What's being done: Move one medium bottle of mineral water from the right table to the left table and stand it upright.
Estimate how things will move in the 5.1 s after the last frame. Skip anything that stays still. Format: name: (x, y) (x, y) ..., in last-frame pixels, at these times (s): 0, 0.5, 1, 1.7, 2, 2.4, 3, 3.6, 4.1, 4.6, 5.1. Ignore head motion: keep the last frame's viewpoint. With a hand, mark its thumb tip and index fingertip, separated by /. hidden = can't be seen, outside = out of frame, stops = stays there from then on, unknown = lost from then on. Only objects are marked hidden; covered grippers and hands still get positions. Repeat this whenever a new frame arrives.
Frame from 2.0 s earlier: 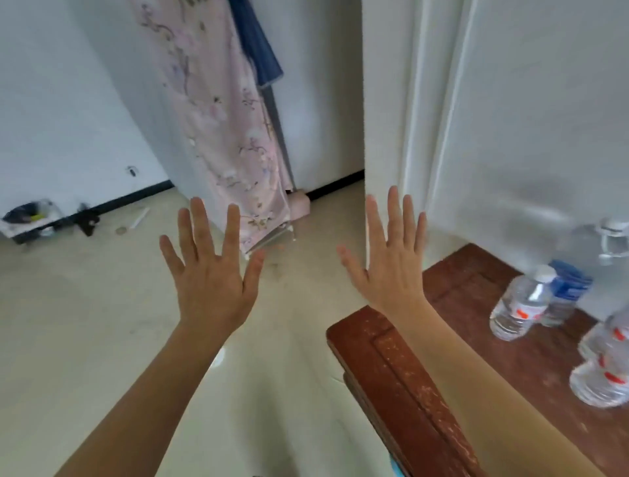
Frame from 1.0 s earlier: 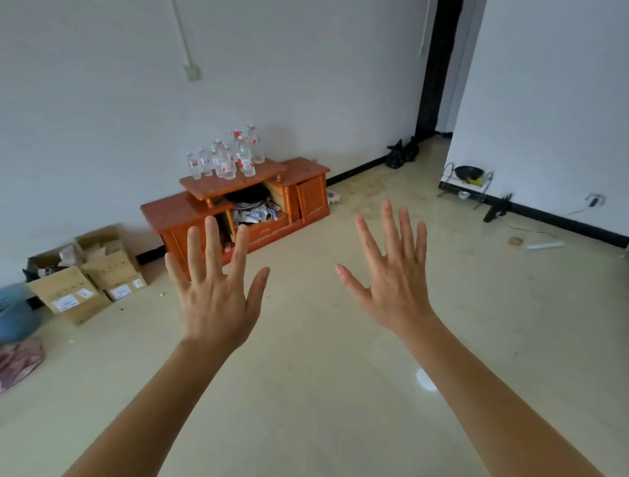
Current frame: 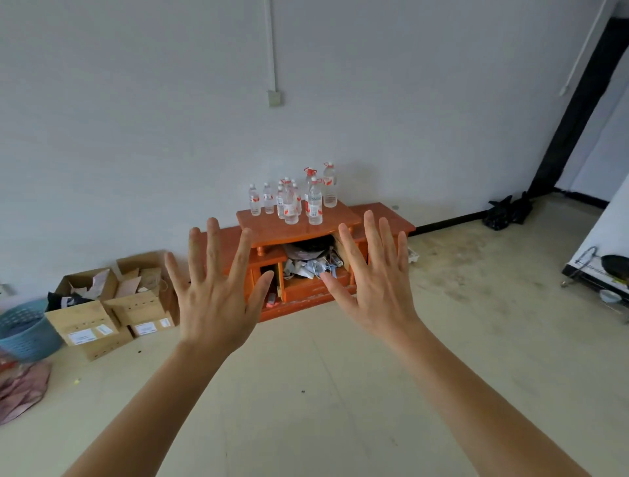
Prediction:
medium water bottle with white cap and red handle: (290, 204) (290, 204) (290, 204) (290, 204) (290, 204) (282, 207) (269, 233) (271, 236) (273, 240) (205, 192) (142, 186)
left hand: (266, 274)/(242, 230) (274, 210)/(261, 191) (259, 171)/(248, 160) (276, 170)/(270, 163) (289, 172)/(285, 166) (281, 182)/(277, 183) (261, 217)/(248, 224) (269, 225)/(259, 218) (275, 225)/(262, 218) (220, 187)/(204, 168) (162, 205)/(156, 152)
right hand: (326, 271)/(345, 225) (310, 206)/(323, 183) (288, 172)/(300, 151) (289, 187)/(300, 172) (291, 198)/(300, 186) (282, 204)/(287, 197) (277, 221)/(272, 214) (279, 224)/(272, 215) (284, 226)/(275, 219) (220, 182)/(211, 167) (150, 180)/(141, 145)

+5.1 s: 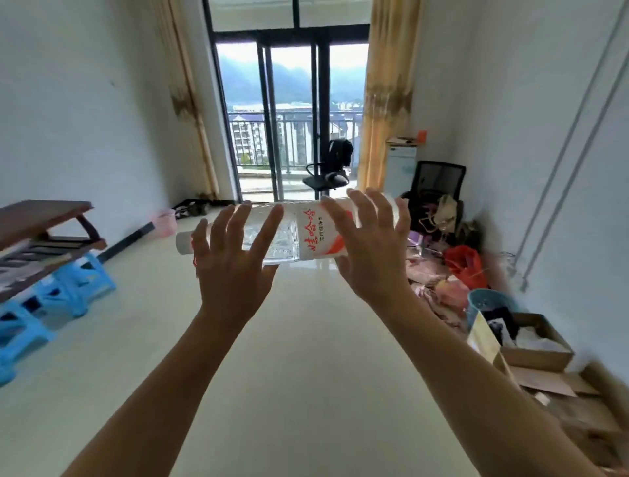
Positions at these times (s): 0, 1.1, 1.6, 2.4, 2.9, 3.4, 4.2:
medium water bottle with white cap and red handle: (295, 231) outside outside outside outside outside outside
left hand: (269, 255)/(268, 203) outside outside outside outside outside outside
right hand: (337, 241)/(332, 196) (23, 216)/(1, 186) outside outside outside outside outside

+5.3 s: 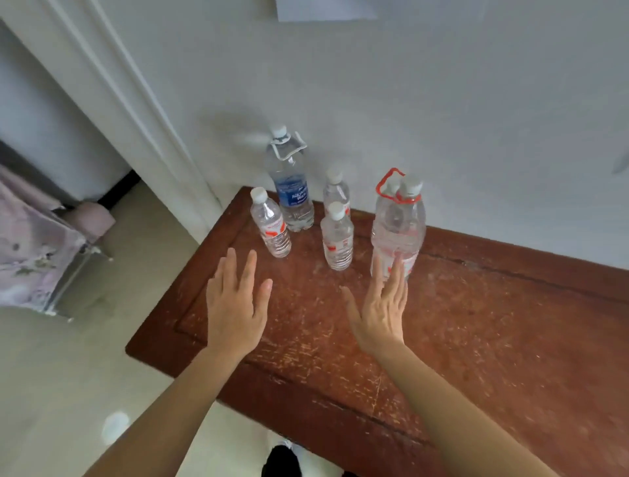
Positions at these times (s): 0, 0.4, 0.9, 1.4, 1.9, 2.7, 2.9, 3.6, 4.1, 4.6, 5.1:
left hand: (266, 283)/(252, 256) outside unknown
right hand: (347, 287)/(380, 254) (57, 323)/(76, 257) unknown

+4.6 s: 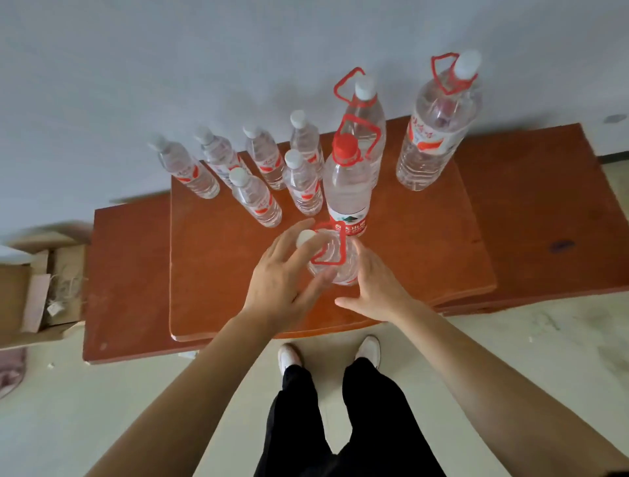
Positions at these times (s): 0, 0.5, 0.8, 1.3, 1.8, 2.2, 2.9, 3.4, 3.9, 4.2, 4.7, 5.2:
medium water bottle with white cap and red handle: (332, 256) (273, 293) (275, 302) (276, 294) (273, 323) (88, 343) hidden hidden hidden hidden hidden hidden
left hand: (330, 260)/(327, 236) (189, 276)/(206, 287) (257, 313)/(235, 287) (266, 317)/(243, 277) (247, 356)/(232, 311) (76, 406)/outside unknown
right hand: (333, 301)/(350, 237) (287, 313)/(293, 262) (280, 323)/(277, 265) (283, 310)/(267, 259) (286, 342)/(278, 299) (101, 349)/(62, 310) unknown

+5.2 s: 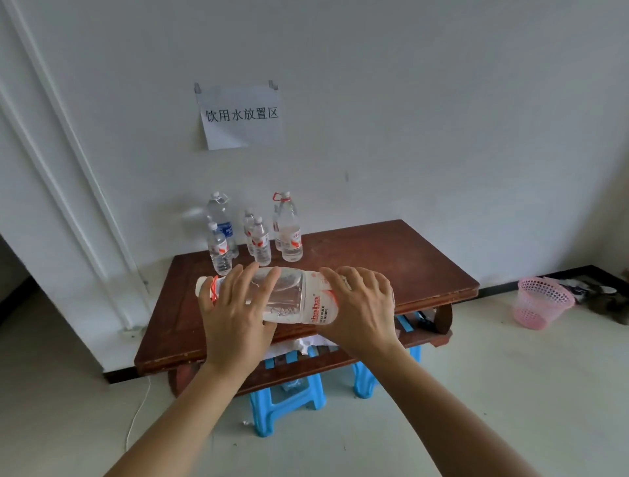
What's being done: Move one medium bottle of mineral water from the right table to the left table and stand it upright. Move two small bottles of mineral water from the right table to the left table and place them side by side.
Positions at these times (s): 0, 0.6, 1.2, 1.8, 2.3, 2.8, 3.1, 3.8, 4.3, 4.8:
medium water bottle with white cap and red handle: (297, 296) (329, 214) (336, 215) (318, 214) (321, 214) (321, 216) (321, 216) hidden hidden hidden
left hand: (268, 314)/(271, 268) (313, 217)/(294, 179) (330, 193)/(321, 197) (327, 194)/(313, 188) (328, 200)/(308, 186) (285, 261)/(271, 265) (210, 259)/(182, 257) unknown
right hand: (309, 323)/(327, 270) (335, 221)/(352, 204) (346, 216)/(353, 210) (316, 225)/(325, 218) (327, 223)/(333, 220) (310, 251)/(309, 247) (241, 242)/(234, 230) unknown

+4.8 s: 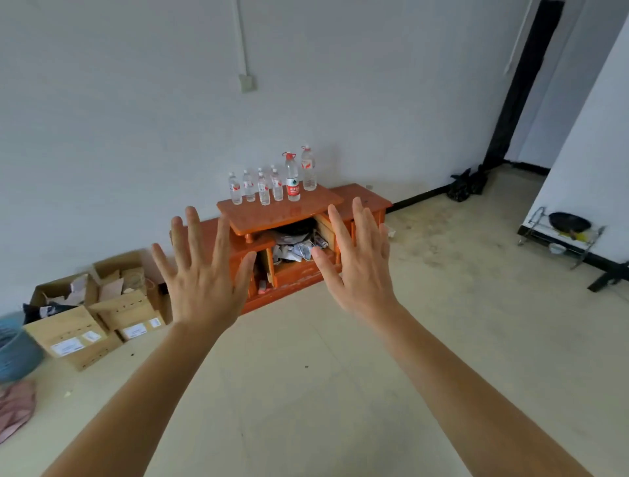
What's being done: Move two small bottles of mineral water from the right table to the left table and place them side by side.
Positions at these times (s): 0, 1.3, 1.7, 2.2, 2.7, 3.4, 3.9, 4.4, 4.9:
small water bottle with white cap and red-white label: (235, 188) (235, 188) (235, 188) (235, 188) (235, 188) (234, 192) (229, 195) (198, 114) (185, 137)
small water bottle with white cap and red-white label: (263, 190) (263, 190) (263, 190) (263, 190) (263, 190) (263, 189) (259, 189) (226, 107) (204, 122)
left hand: (249, 255)/(220, 219) (248, 156)/(236, 147) (238, 148)/(227, 141) (253, 172)/(240, 165) (250, 192)/(234, 187) (242, 194)/(227, 195) (237, 197)/(224, 195) (200, 124)/(189, 108) (186, 149)/(182, 127)
right hand: (316, 249)/(332, 210) (273, 152)/(281, 135) (264, 154)/(270, 138) (261, 167)/(265, 155) (258, 182)/(259, 174) (256, 192)/(265, 183) (254, 191)/(262, 184) (227, 115)/(232, 101) (209, 131)/(204, 111)

